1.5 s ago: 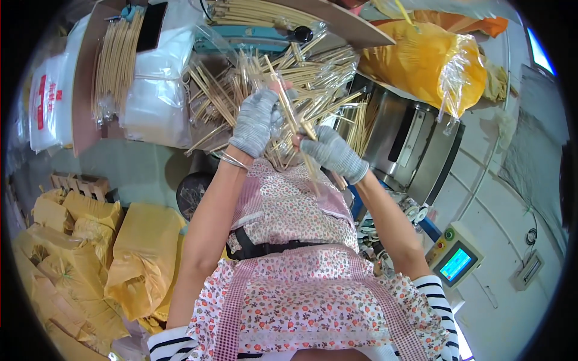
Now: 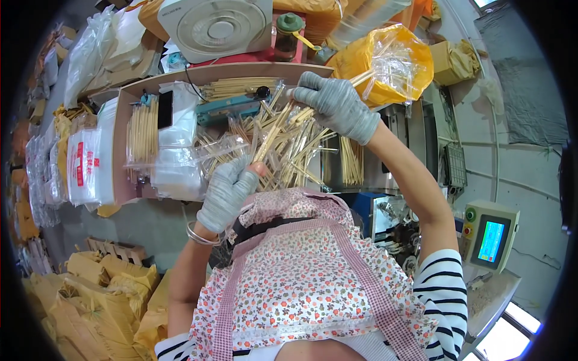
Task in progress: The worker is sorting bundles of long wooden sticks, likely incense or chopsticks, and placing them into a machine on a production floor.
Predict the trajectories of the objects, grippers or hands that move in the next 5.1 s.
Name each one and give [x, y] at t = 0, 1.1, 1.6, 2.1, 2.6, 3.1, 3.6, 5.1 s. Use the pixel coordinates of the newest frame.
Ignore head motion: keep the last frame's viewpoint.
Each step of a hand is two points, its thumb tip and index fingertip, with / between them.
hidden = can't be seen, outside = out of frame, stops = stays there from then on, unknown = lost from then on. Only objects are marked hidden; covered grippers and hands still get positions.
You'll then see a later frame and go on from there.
bunch of wooden chopsticks: [316, 104] [397, 179] [354, 149] [326, 125] [369, 61] [357, 85] [346, 88] hidden
clear plastic sleeves with a chopstick: [246, 155] [207, 139] [180, 123] [250, 111] [257, 135] [276, 126] [264, 120] hidden
left hand: [261, 165]/[263, 177] [204, 156]/[214, 147] [195, 120]/[210, 106] [238, 83]/[247, 70] [279, 147]/[285, 142] [300, 137]/[302, 136] [293, 141]/[296, 143] [226, 196]/[218, 192]
right hand: [306, 107]/[292, 95] [391, 185]/[387, 179] [346, 149]/[342, 148] [313, 124]/[300, 124] [387, 26]/[377, 33] [374, 43]/[372, 53] [354, 63]/[347, 64] [286, 178]/[285, 172]

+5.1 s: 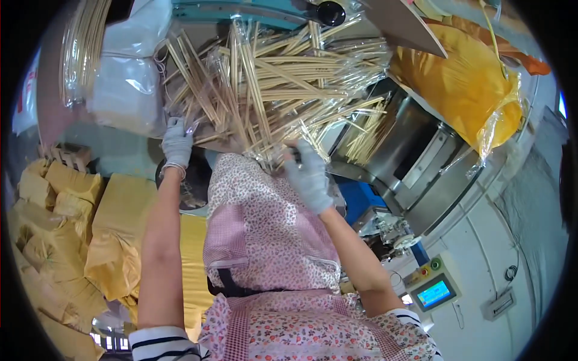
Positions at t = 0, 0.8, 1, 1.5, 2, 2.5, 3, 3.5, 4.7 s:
bunch of wooden chopsticks: hidden [269, 82] [275, 68] [353, 97] [360, 238] [329, 281] [363, 228] [473, 275] [511, 273]
clear plastic sleeves with chopsticks: hidden [192, 76] [176, 92] [275, 99] [315, 116] [314, 221] [65, 277] outside [372, 307]
left hand: [194, 126]/[184, 118] [188, 99]/[183, 100] [179, 106]/[180, 112] [292, 102]/[296, 107] [397, 54]/[390, 66] [387, 201]/[367, 202] unknown
right hand: [294, 151]/[296, 141] [273, 106]/[292, 87] [283, 96]/[304, 81] [347, 130]/[342, 123] [375, 275]/[344, 255] [350, 291]/[321, 286] [376, 245]/[378, 235] [496, 221]/[484, 202] [531, 286]/[541, 257]

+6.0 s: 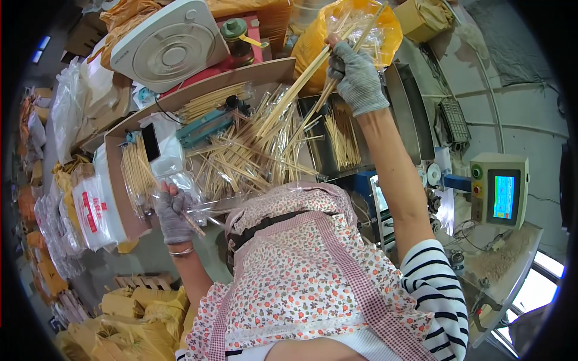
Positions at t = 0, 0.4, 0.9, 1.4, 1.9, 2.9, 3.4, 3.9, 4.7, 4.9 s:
bunch of wooden chopsticks: [318, 81] [307, 87] [295, 93] [318, 106] [229, 149] [262, 183] [260, 68] [323, 49] [314, 87] [312, 91]
clear plastic sleeves with chopsticks: [179, 203] [181, 204] [249, 142] [175, 222] [198, 234] [204, 136] [227, 145] [205, 175] [202, 162] [201, 164]
left hand: [163, 185]/[173, 194] [171, 182]/[176, 187] [253, 124]/[270, 130] [173, 207]/[178, 199] [195, 227]/[202, 225] [215, 125]/[225, 128] [243, 146]/[254, 154] [219, 176]/[226, 182] [204, 150]/[214, 156] [201, 152]/[211, 156]
right hand: [334, 39]/[330, 43] [325, 45]/[323, 51] [305, 56]/[303, 61] [323, 73]/[319, 81] [231, 151]/[233, 143] [265, 185]/[263, 187] [251, 73]/[246, 83] [320, 13]/[311, 12] [315, 45]/[303, 42] [310, 53]/[298, 51]

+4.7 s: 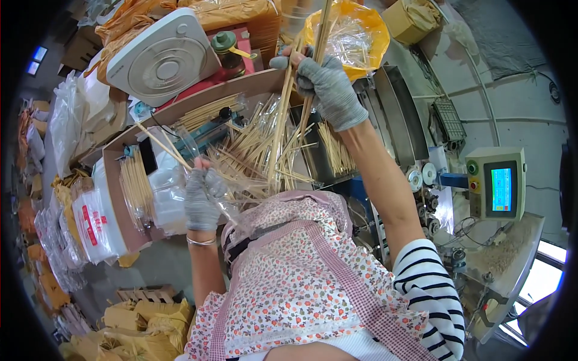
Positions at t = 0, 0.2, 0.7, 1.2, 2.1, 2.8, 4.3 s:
bunch of wooden chopsticks: [300, 95] [298, 99] [287, 162] [270, 207] [243, 158] [269, 81] [263, 122]
clear plastic sleeves with chopsticks: [197, 173] [195, 175] [185, 169] [221, 194] [201, 151] [213, 154] [224, 156]
left hand: [198, 162]/[207, 167] [195, 164]/[205, 167] [172, 147]/[186, 155] [205, 180]/[225, 201] [208, 139]/[218, 131] [227, 161]/[236, 167] [254, 169]/[254, 170]
right hand: [298, 54]/[288, 52] [294, 62]/[283, 61] [259, 131]/[261, 147] [236, 192]/[231, 199] [237, 175]/[234, 167] [242, 82]/[242, 89] [241, 126]/[245, 126]

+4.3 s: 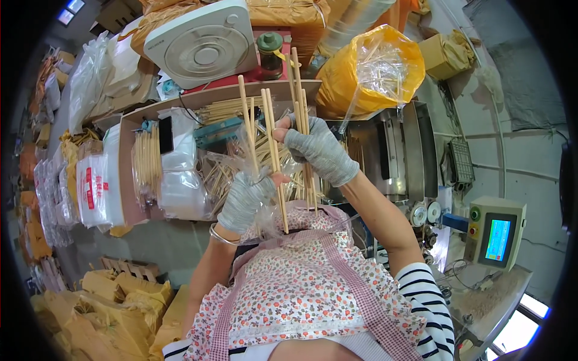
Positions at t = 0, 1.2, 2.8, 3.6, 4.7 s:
bunch of wooden chopsticks: [302, 135] [336, 148] [364, 188] hidden hidden
clear plastic sleeves with chopsticks: [255, 158] [239, 177] hidden hidden hidden
bunch of wooden chopsticks: hidden hidden hidden [262, 172] [260, 201]
left hand: [282, 177]/[280, 177] [259, 181]/[255, 188] [307, 74]/[306, 69] [237, 181]/[229, 186] [237, 182]/[236, 181]
right hand: [280, 133]/[283, 134] [334, 125]/[325, 131] [365, 191]/[375, 185] [273, 181]/[280, 171] [273, 198]/[273, 198]

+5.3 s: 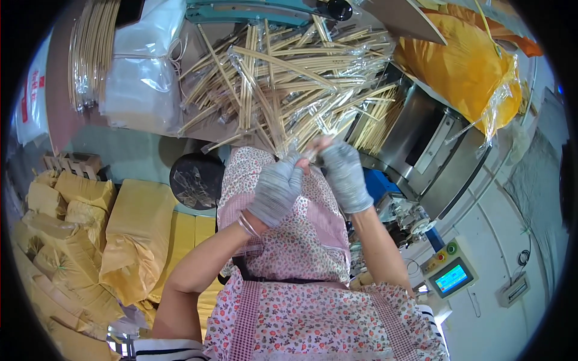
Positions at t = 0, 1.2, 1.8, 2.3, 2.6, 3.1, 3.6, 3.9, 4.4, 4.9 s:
bunch of wooden chopsticks: [312, 153] [293, 85] [391, 224] [422, 208] [435, 231] [476, 233] [465, 249] [447, 248] [429, 271] [425, 173]
clear plastic sleeves with a chopstick: hidden [231, 91] [304, 196] [196, 50] hidden [405, 308] [422, 289] [410, 279] [409, 286] [278, 181]
left hand: [304, 160]/[305, 166] [222, 48]/[227, 51] [416, 76]/[381, 105] unknown
right hand: [327, 141]/[315, 150] [322, 102]/[329, 96] [409, 248]/[385, 232] [415, 265]/[417, 238] [427, 267]/[420, 244] [457, 264]/[442, 251] [433, 254]/[450, 245] [425, 244]/[443, 239] [436, 266]/[418, 247] [454, 149]/[442, 135]

